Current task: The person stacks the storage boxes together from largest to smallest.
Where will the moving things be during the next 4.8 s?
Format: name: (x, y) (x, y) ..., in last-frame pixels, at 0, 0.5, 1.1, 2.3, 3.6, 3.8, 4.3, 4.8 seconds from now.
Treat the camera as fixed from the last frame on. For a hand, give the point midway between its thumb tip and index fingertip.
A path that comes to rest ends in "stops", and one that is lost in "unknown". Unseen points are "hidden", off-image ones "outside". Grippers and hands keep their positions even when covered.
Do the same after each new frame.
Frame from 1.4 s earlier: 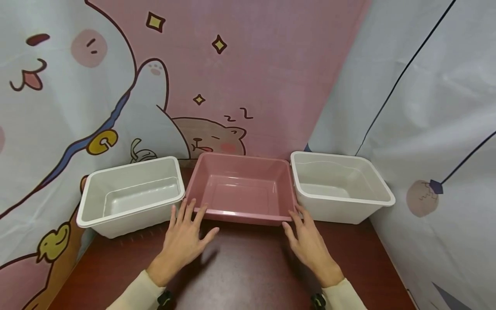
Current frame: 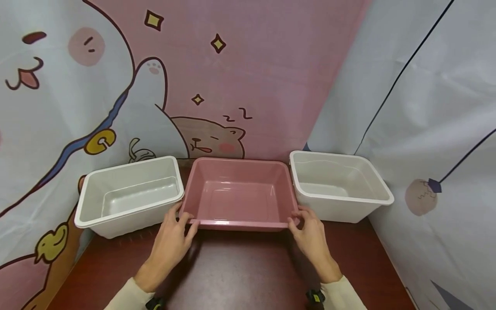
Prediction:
large pink plastic box: (239, 195) (240, 196) (240, 199) (239, 208) stops
left hand: (199, 222) (194, 216) (188, 216) (185, 223) (188, 223) (198, 221) (232, 206) (260, 195)
right hand: (297, 218) (301, 215) (301, 217) (305, 227) (307, 230) (315, 225) (340, 207) (359, 193)

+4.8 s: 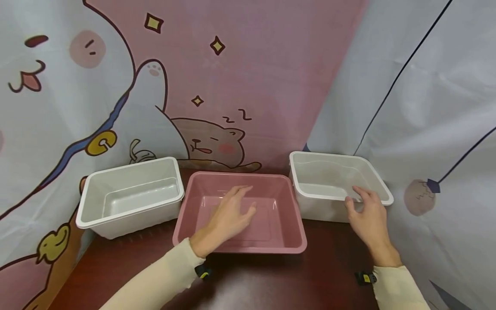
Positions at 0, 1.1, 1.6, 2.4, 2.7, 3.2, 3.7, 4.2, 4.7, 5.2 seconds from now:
medium white plastic box: (339, 186) (339, 186) (338, 186) (338, 186) (338, 186) (342, 182) (346, 175) (348, 170) (348, 163) (334, 163)
left hand: (260, 195) (299, 186) (306, 183) (307, 182) (306, 181) (306, 179) (307, 172) (307, 165) (300, 159) (286, 155)
right hand: (358, 193) (380, 183) (382, 184) (382, 187) (382, 185) (388, 181) (400, 172) (408, 161) (411, 156) (395, 155)

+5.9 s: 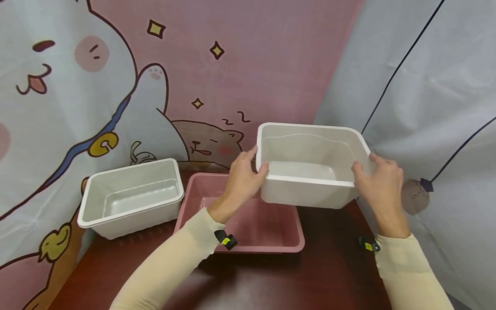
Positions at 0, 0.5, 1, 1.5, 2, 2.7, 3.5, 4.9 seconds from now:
medium white plastic box: (314, 164) (306, 165) (295, 164) (285, 165) (273, 171) (259, 178) (252, 190) (246, 199)
left hand: (267, 153) (256, 154) (245, 154) (235, 155) (222, 161) (210, 169) (206, 182) (202, 192)
right hand: (372, 157) (364, 157) (356, 161) (347, 163) (335, 167) (321, 175) (313, 186) (304, 195)

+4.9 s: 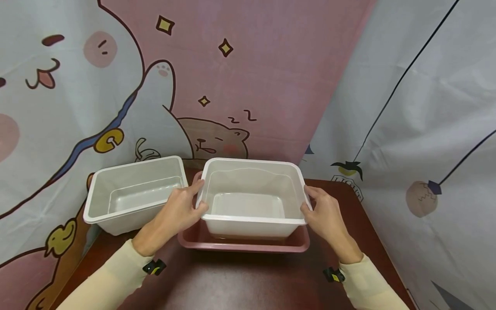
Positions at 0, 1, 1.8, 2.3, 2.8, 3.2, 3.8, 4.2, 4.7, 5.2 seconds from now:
left hand: (208, 190) (207, 195) (207, 196) (208, 196) (207, 196) (207, 196) (201, 194) (188, 190) (173, 187) (148, 185)
right hand: (311, 195) (306, 198) (305, 200) (306, 200) (305, 201) (305, 200) (304, 196) (295, 187) (276, 177) (252, 170)

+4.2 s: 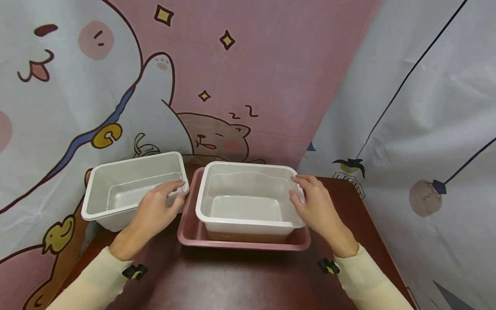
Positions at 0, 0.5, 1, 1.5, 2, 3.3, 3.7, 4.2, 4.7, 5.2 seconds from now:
left hand: (188, 188) (173, 184) (147, 182) (126, 184) (118, 188) (98, 195) (92, 196) stops
right hand: (297, 185) (278, 175) (254, 168) (224, 164) (199, 165) (180, 189) (182, 191) (182, 192) (182, 190) (184, 185)

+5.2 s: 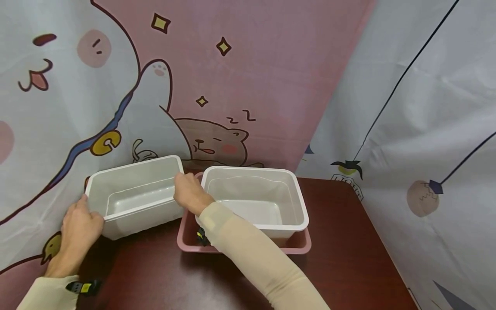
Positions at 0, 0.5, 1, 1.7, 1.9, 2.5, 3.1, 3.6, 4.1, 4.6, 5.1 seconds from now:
small off-white plastic box: (136, 196) (133, 189) (128, 179) (123, 163) (124, 160) (138, 151) (163, 147) (189, 150) (214, 154) (230, 160) (238, 163)
left hand: (88, 202) (84, 197) (74, 187) (63, 176) (62, 173) (74, 164) (100, 156) (130, 154) (159, 157) (178, 160) (186, 162)
right hand: (183, 190) (184, 182) (184, 173) (187, 150) (189, 146) (203, 138) (227, 138) (253, 143) (276, 151) (292, 160) (300, 165)

